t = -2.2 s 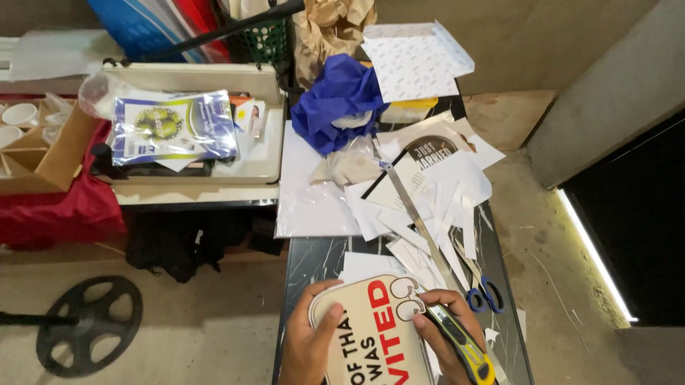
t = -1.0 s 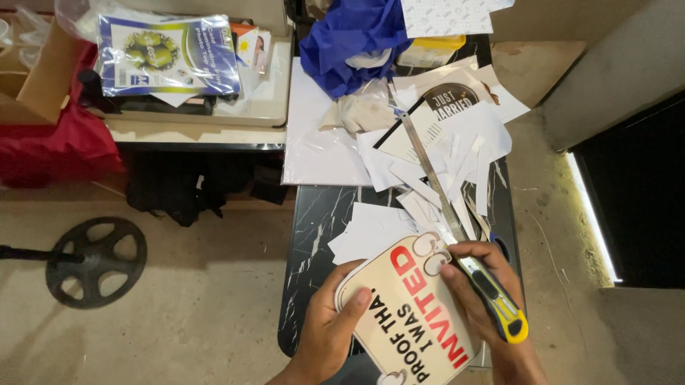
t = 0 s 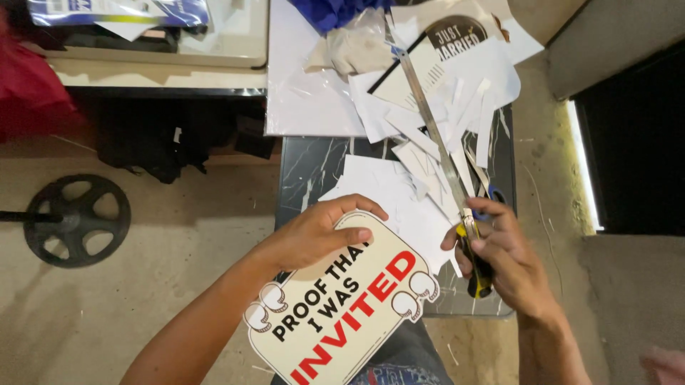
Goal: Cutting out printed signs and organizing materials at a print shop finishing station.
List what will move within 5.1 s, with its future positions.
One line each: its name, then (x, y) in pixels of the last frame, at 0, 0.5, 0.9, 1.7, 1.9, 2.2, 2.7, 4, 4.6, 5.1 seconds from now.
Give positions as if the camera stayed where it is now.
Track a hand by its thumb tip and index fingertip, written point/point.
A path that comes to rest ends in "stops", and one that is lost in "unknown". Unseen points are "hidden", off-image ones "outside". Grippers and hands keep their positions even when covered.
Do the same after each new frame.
yellow and black utility knife: (474, 255) (445, 246) (448, 239) (446, 239) (446, 239) (448, 239) (447, 240) (449, 244) stops
right hand: (476, 241)/(466, 218) (433, 243)/(418, 244) (428, 248)/(414, 249) (428, 254)/(412, 253) (428, 256)/(413, 254) (427, 254)/(413, 251) (427, 256)/(413, 253) stops

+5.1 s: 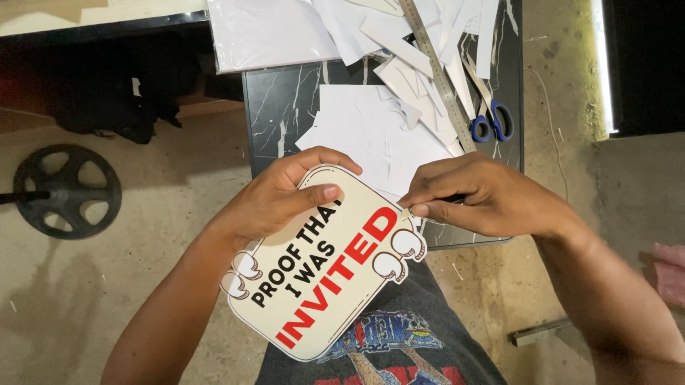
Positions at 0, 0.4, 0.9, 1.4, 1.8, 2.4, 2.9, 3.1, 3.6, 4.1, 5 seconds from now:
yellow and black utility knife: (448, 199) (449, 202) (449, 204) (449, 204) (448, 205) (447, 209) (447, 212) (446, 212) (447, 215) (447, 217) (453, 198)
left hand: (343, 190)/(356, 173) (342, 190)/(356, 175) (339, 189)/(352, 171) (335, 187)/(349, 171) (334, 186)/(347, 169) (331, 186)/(345, 168) (330, 186)/(342, 169) stops
right hand: (419, 216)/(402, 211) (419, 218)/(405, 216) (419, 218)/(405, 215) (418, 216)/(403, 213) (416, 218)/(405, 214) (415, 217)/(403, 212) (413, 218)/(403, 212) (415, 219)/(403, 213) (416, 221)/(404, 216) (417, 222)/(405, 216) (425, 220)/(418, 201)

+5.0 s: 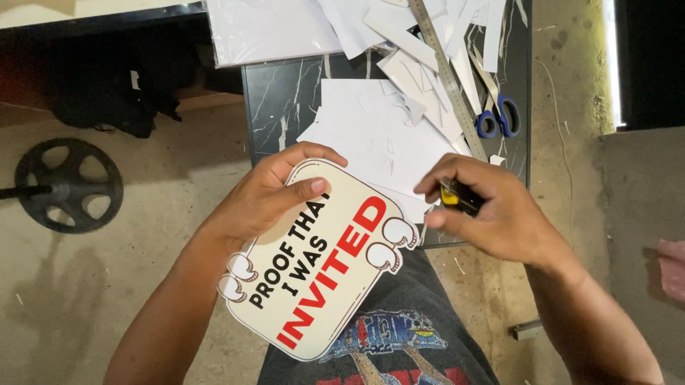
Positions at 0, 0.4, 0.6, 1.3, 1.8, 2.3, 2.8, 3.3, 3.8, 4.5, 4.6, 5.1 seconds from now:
yellow and black utility knife: (458, 197) (457, 211) (464, 169) (441, 218) (441, 219) (441, 219) (439, 220) (438, 204) (447, 211) (448, 218) (446, 212) (428, 233)
left hand: (329, 182)/(342, 165) (332, 185)/(345, 166) (332, 186)/(345, 168) (331, 188)/(346, 168) (331, 188)/(346, 169) (333, 188)/(346, 169) (330, 187)/(344, 169) (331, 185)/(343, 167) (333, 188)/(345, 167) (330, 196)/(345, 175) stops
right hand: (430, 219)/(422, 199) (424, 216)/(433, 216) (442, 177)/(457, 174) (422, 220)/(409, 211) (420, 223)/(408, 214) (422, 222)/(413, 218) (419, 222)/(411, 214) (427, 213)/(415, 209) (420, 220)/(424, 221) (419, 233)/(423, 236) (419, 215)/(432, 228) (429, 229)/(418, 231)

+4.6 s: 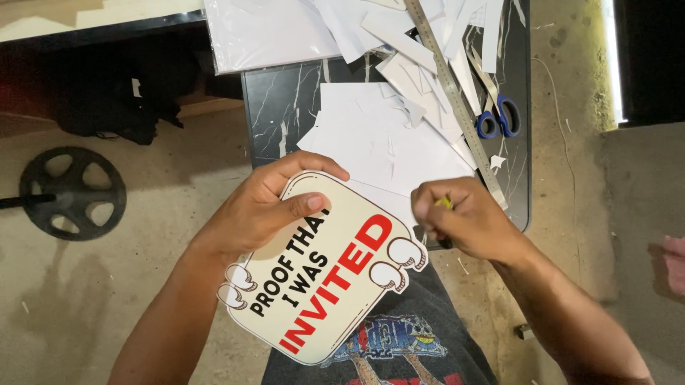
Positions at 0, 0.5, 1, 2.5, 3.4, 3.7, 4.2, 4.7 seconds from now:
yellow and black utility knife: (443, 212) (424, 233) (421, 233) (447, 235) (441, 221) (425, 228) (419, 228) (416, 232)
right hand: (417, 215)/(430, 229) (425, 229)/(415, 231) (419, 230)/(414, 232) (411, 239)/(422, 233) (413, 229)/(424, 210) (404, 235)/(403, 208) (398, 237)/(399, 209) (393, 240)/(398, 211)

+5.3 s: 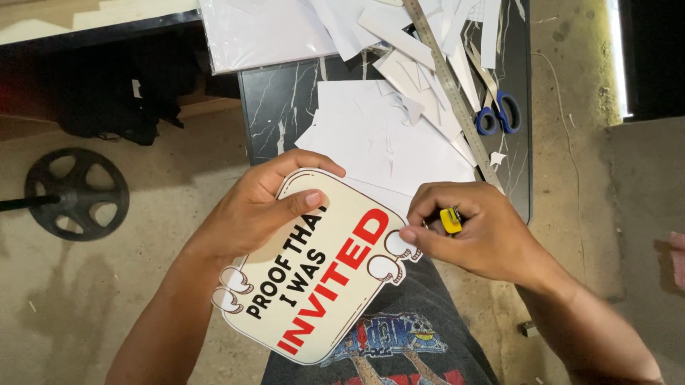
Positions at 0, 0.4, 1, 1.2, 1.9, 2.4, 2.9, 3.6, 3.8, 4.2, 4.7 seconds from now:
cream "Proof that I was invited" sign: (316, 266) (318, 266) (323, 266) (324, 268) (324, 268) (324, 267) (324, 268) (307, 221) (367, 230) (376, 225) (363, 215)
yellow and black utility knife: (449, 220) (455, 210) (429, 231) (424, 236) (419, 241) (415, 249) (414, 253) (458, 200) (456, 200) (474, 213) (451, 253)
left hand: (324, 196)/(338, 176) (320, 197)/(335, 178) (305, 202)/(324, 181) (308, 203)/(324, 183) (306, 204)/(325, 185) (308, 203)/(328, 186) (309, 204)/(327, 187) (282, 168)/(286, 153) (324, 229)/(322, 215) (360, 273)/(375, 230) (357, 265)/(372, 233)
right hand: (407, 240)/(417, 237) (428, 218)/(438, 233) (426, 238)/(412, 235) (419, 243)/(410, 235) (417, 250)/(403, 242) (417, 254)/(405, 247) (416, 259)/(404, 251) (426, 212)/(417, 171) (417, 215)/(417, 188) (456, 229)/(475, 190) (437, 268)/(459, 225)

